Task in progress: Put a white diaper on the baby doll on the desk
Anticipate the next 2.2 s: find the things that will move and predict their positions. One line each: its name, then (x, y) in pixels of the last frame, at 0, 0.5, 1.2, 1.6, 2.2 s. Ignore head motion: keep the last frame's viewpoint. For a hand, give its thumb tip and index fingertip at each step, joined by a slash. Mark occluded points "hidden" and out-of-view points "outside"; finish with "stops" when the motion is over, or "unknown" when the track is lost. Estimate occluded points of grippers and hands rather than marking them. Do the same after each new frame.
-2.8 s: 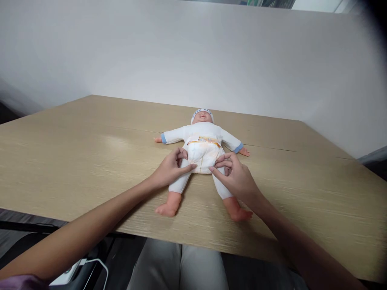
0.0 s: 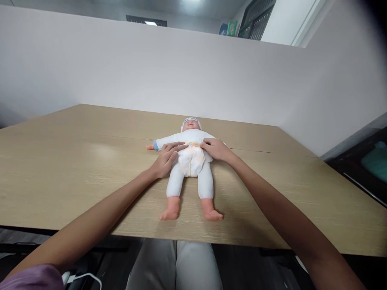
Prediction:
baby doll in white clothes: (192, 139) (192, 139) (192, 139) (192, 141) (206, 165)
white diaper: (192, 159) (192, 160) (192, 160) (193, 161) (221, 195)
left hand: (177, 152)/(187, 147) (178, 152)/(188, 146) (177, 150)/(187, 144) (173, 146)/(169, 137) (176, 176)/(166, 173)
right hand: (202, 144)/(208, 150) (205, 159)/(202, 150) (207, 158)/(198, 147) (217, 149)/(216, 138) (226, 162)/(222, 158)

